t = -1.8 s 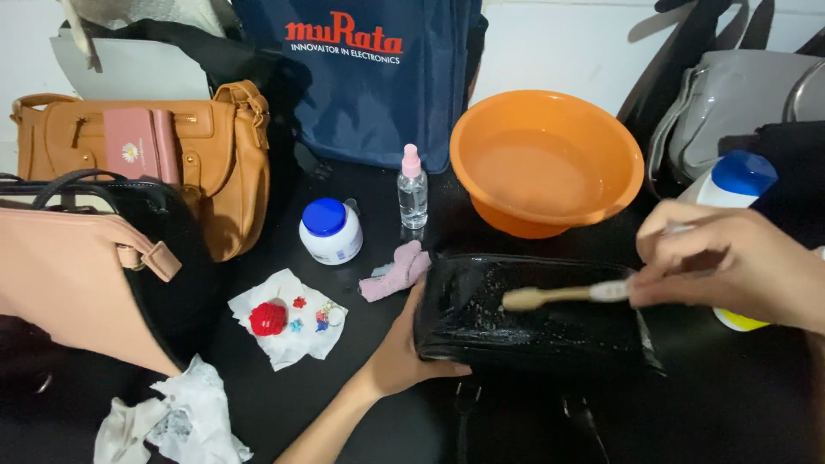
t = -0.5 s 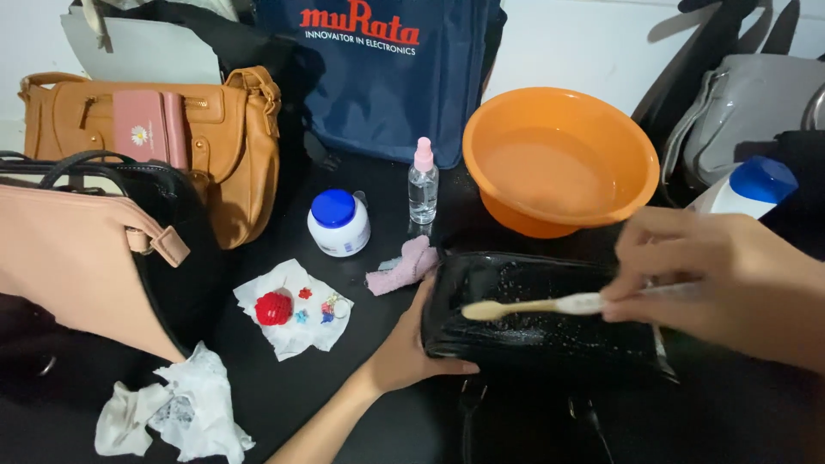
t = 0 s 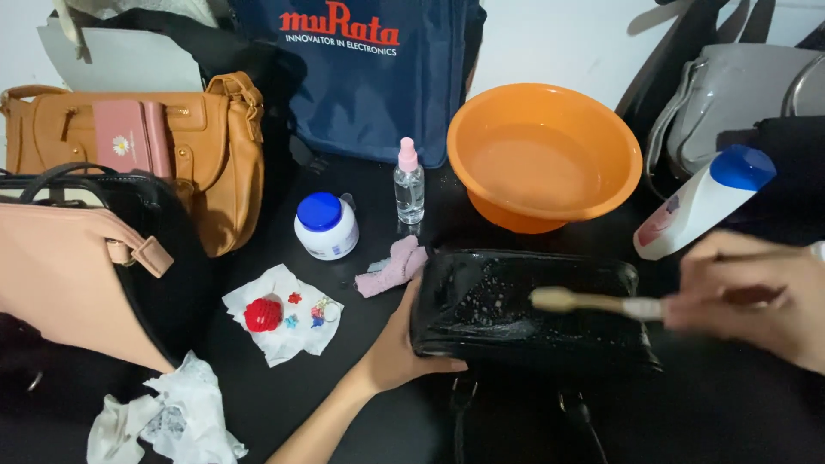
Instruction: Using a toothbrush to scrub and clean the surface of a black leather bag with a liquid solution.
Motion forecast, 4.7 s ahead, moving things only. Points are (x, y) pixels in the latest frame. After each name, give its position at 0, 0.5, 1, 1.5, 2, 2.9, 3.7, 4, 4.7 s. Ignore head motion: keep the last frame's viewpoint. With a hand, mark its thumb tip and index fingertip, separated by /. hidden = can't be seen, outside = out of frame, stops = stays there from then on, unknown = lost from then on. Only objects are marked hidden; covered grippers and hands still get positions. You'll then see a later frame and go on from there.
white and pale yellow toothbrush: (641, 308) (670, 313) (658, 311) (694, 332) (717, 377) (593, 195) (614, 195) (630, 201) (661, 196)
right hand: (681, 318)/(680, 308) (705, 330)/(698, 319) (699, 325)/(706, 319) (719, 348)/(717, 353) (744, 393)/(737, 380) (625, 188)/(616, 199) (647, 225)/(618, 206) (654, 250)/(630, 209) (680, 251)/(700, 177)

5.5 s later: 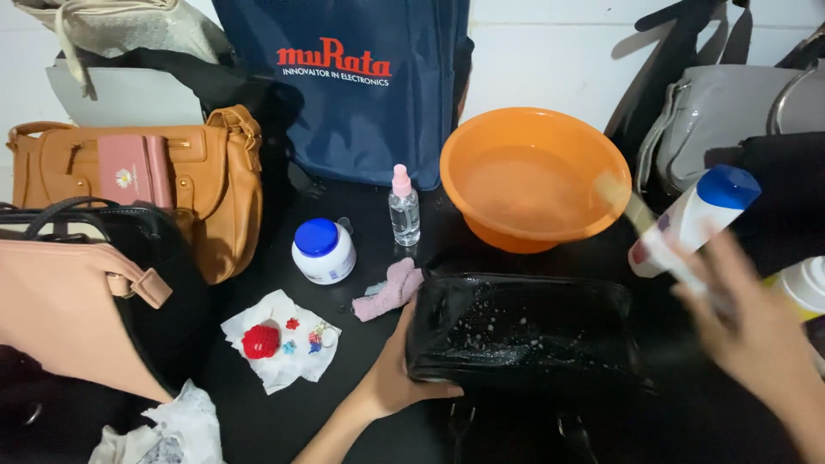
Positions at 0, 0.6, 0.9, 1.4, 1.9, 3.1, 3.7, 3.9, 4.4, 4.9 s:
white and pale yellow toothbrush: (660, 247) (660, 258) (693, 353) (692, 341) (704, 343) (573, 336) (617, 192) (587, 201) (571, 210) (669, 148)
right hand: (689, 301)/(706, 223) (682, 308)/(675, 261) (728, 373)/(710, 355) (728, 366)/(730, 355) (740, 360)/(740, 346) (609, 349)/(608, 336) (636, 208)/(642, 202) (600, 210)/(601, 205) (589, 206)/(592, 203) (681, 170)/(694, 169)

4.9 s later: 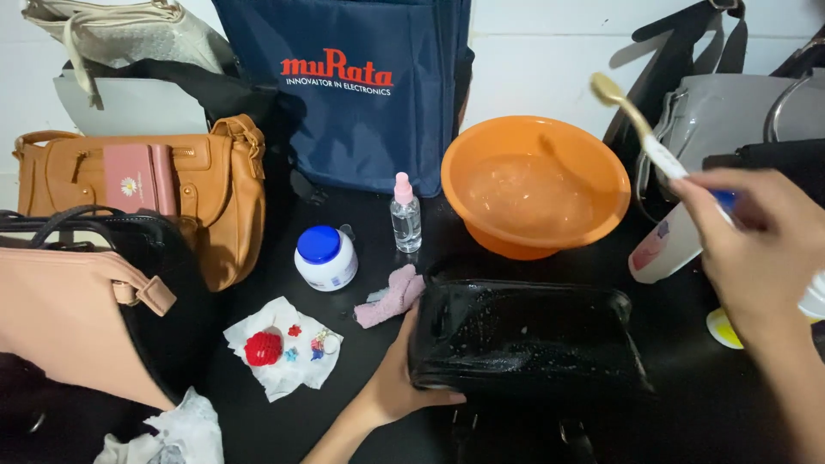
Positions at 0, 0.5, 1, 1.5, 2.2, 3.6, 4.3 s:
white and pale yellow toothbrush: (664, 159) (645, 258) (682, 253) (634, 266) (628, 263) (663, 337) (657, 334)
left hand: (462, 397)/(425, 292) (464, 395)/(430, 293) (463, 397)/(428, 292) (464, 396)/(429, 292) (464, 395)/(429, 293) (465, 414)/(429, 291) (392, 361)/(389, 294)
right hand: (677, 179)/(689, 179) (673, 286)/(673, 275) (681, 276)/(686, 275) (634, 318)/(645, 279) (640, 309)/(644, 273) (671, 360)/(690, 329) (679, 350)/(689, 330)

